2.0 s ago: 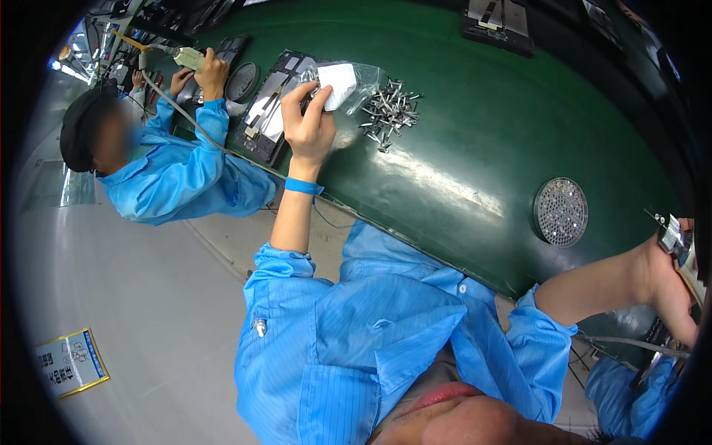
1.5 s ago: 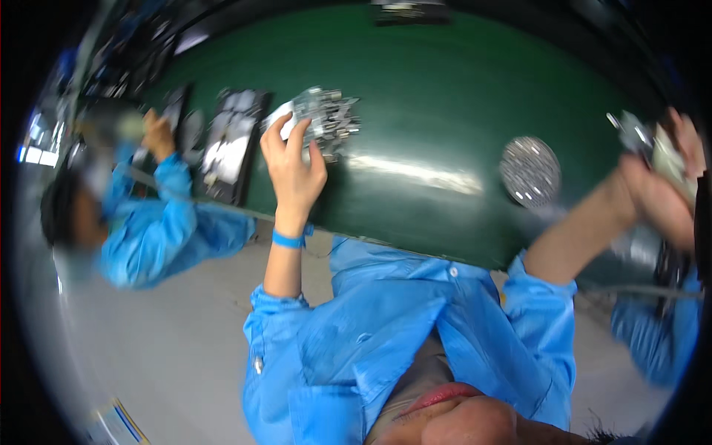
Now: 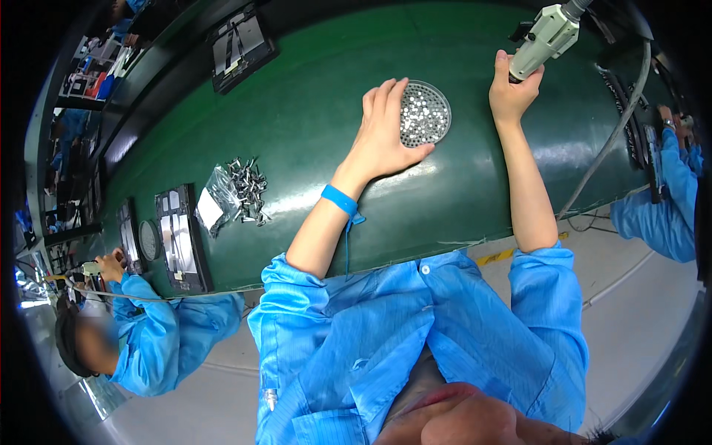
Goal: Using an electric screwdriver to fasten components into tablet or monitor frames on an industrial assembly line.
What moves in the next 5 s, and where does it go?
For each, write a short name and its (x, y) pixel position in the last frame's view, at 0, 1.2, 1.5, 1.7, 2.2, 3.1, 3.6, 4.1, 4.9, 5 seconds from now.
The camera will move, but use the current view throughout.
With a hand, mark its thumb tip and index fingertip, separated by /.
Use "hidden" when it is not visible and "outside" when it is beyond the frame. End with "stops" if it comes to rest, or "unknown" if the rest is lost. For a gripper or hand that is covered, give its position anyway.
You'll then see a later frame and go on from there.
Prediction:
pale green electric screwdriver: (545, 39) (547, 64) (541, 48) stops
round perforated screw tray: (419, 113) (429, 134) (427, 129) (425, 128) (428, 140) (428, 153) (410, 135) (412, 132) (423, 143) (423, 145)
left hand: (426, 149)/(406, 79) (433, 171)/(409, 95) (433, 164)/(397, 93) (433, 164)/(393, 93) (426, 180)/(416, 104) (422, 186)/(412, 115) (411, 171)/(391, 102) (413, 171)/(397, 105) (423, 178)/(414, 102) (424, 180)/(416, 105)
right hand: (499, 51)/(519, 54) (511, 59)/(508, 56) (482, 70)/(503, 53) (481, 71)/(503, 53) (481, 73)/(503, 56) (487, 70)/(505, 61) stops

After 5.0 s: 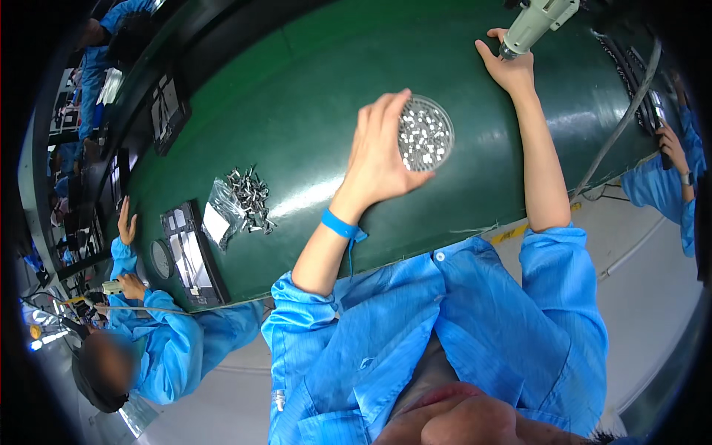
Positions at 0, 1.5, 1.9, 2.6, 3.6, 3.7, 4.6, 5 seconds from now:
round perforated screw tray: (421, 133) (403, 121) (402, 110) (410, 120) (397, 116) (396, 116) (409, 122) (429, 145)
left hand: (426, 169)/(408, 92) (414, 155)/(383, 84) (415, 149)/(385, 79) (419, 154)/(388, 80) (415, 149)/(358, 80) (415, 147)/(357, 79) (423, 159)/(383, 83) (408, 130)/(379, 85)
right hand: (481, 42)/(493, 34) (480, 42)/(492, 33) (479, 38)/(492, 32) (477, 43)/(489, 36) (479, 42)/(493, 34) (480, 43)/(494, 35) (504, 21)/(518, 15) outside/(568, 2)

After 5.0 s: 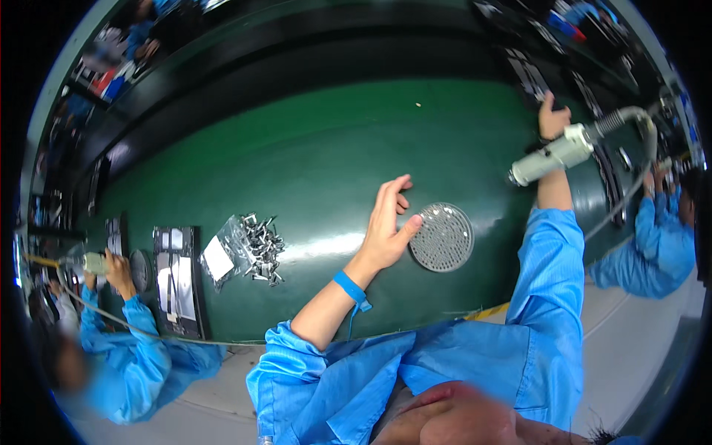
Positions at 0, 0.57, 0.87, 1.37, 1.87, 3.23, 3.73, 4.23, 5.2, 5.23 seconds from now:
pale green electric screwdriver: (553, 156) (553, 156) (553, 156) (553, 156) (551, 184) (507, 210) (477, 229) (475, 227) (466, 231) (466, 229)
black tablet frame with silver panels: (527, 76) (507, 69) (505, 68) (382, 132) (344, 234) (355, 255) stops
left hand: (425, 221)/(405, 176) (422, 204)/(405, 173) (424, 198)/(404, 170) (366, 174)/(361, 151) (316, 275)/(304, 248) (323, 289)/(308, 265) (320, 288)/(307, 268) (320, 288)/(308, 268) (326, 290)/(310, 266) (326, 290)/(310, 266)
right hand: (543, 92)/(564, 110) (515, 81)/(519, 89) (523, 68)/(519, 74) (440, 137)/(436, 134) (532, 197)/(524, 148) (463, 234)/(485, 184) (442, 246)/(457, 212) (442, 246)/(457, 213) (429, 251)/(447, 217) (433, 253)/(448, 216)

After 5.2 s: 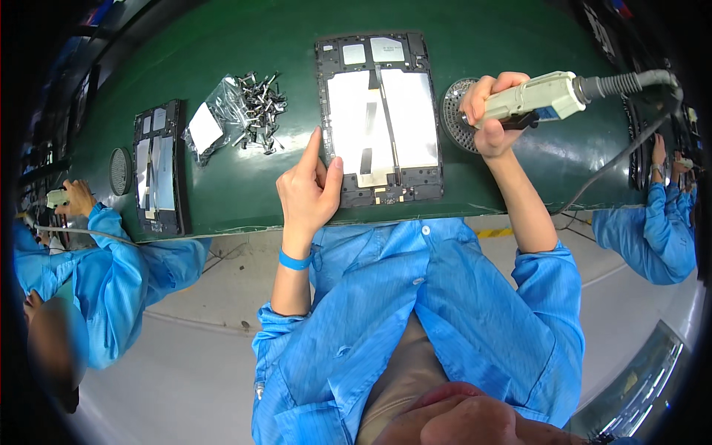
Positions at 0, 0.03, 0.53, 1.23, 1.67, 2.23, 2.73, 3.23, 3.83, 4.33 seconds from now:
pale green electric screwdriver: (527, 100) (527, 97) (547, 97) (534, 79) (536, 80) (534, 80) (540, 85) (539, 83) (406, 14) (407, 20)
small black and silver component: hidden hidden hidden hidden (267, 127) (280, 106) (324, 52) (327, 58) (334, 71) (333, 72)
left hand: (336, 161)/(319, 132) (336, 161)/(319, 131) (339, 171)/(325, 138) (277, 140)/(272, 134) (265, 127)/(262, 123) (274, 108)/(276, 99) (316, 50)/(315, 48) (320, 58)/(318, 54) (323, 74)/(323, 72) (323, 73)/(324, 71)
right hand: (478, 117)/(499, 87) (483, 119)/(501, 87) (543, 128)/(523, 78) (541, 108)/(502, 57) (541, 106)/(508, 61) (535, 105)/(510, 62) (536, 109)/(515, 66) (535, 105)/(512, 62) (330, 34)/(345, 6) (335, 28)/(334, 12)

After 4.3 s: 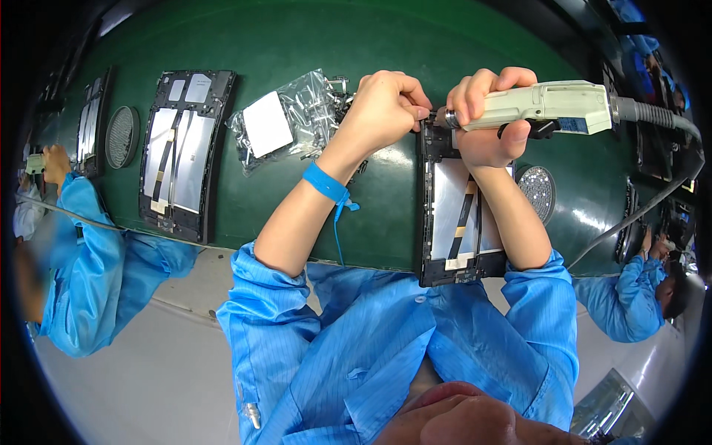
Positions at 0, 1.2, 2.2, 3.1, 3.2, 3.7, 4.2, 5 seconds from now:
pale green electric screwdriver: (531, 108) (528, 110) (571, 123) (574, 126) stops
small black and silver component: (432, 115) (433, 115) (443, 115) (449, 119) (449, 119) (450, 119) (448, 117) (433, 111)
left hand: (421, 110)/(423, 110) (419, 112)/(425, 110) (431, 118)/(442, 108) (445, 128)/(444, 120) (444, 126)/(442, 119) (445, 127)/(442, 122) (449, 129)/(449, 118) (419, 109)/(423, 101)
right hand: (529, 132)/(499, 81) (518, 124)/(505, 82) (569, 138)/(539, 89) (575, 149)/(549, 93) (576, 149)/(549, 93) (577, 151)/(549, 93) (578, 157)/(550, 93) (579, 184)/(550, 95)

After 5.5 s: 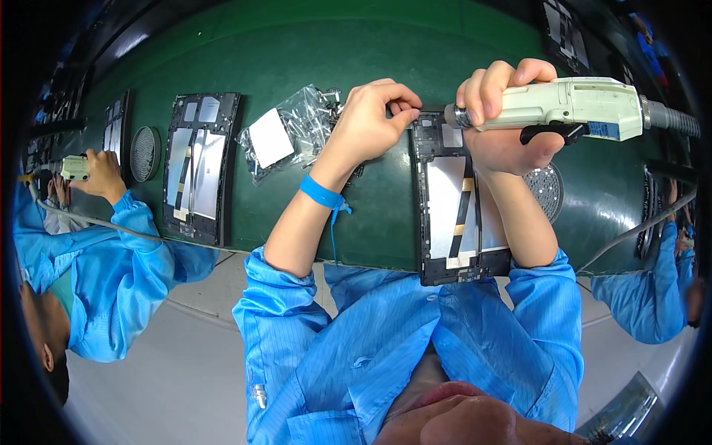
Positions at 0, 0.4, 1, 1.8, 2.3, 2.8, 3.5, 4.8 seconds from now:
pale green electric screwdriver: (548, 109) (527, 107) (500, 98) (497, 90) (492, 88) (639, 134) (686, 201) (681, 222)
black tablet frame with silver panels: (461, 199) (461, 199) (461, 199) (461, 199) (461, 199) (461, 199) (436, 58) (517, 22)
left hand: (413, 113)/(414, 105) (414, 114)/(414, 108) (416, 114)/(415, 108) (413, 113)/(417, 107) (410, 111)/(416, 107) (416, 125)/(418, 114) (423, 128)/(449, 102) (507, 24)/(487, 8)
right hand: (559, 161)/(523, 75) (506, 150)/(495, 78) (487, 122)/(473, 76) (428, 101)/(461, 74) (416, 95)/(446, 75) (667, 171)/(638, 97) unknown

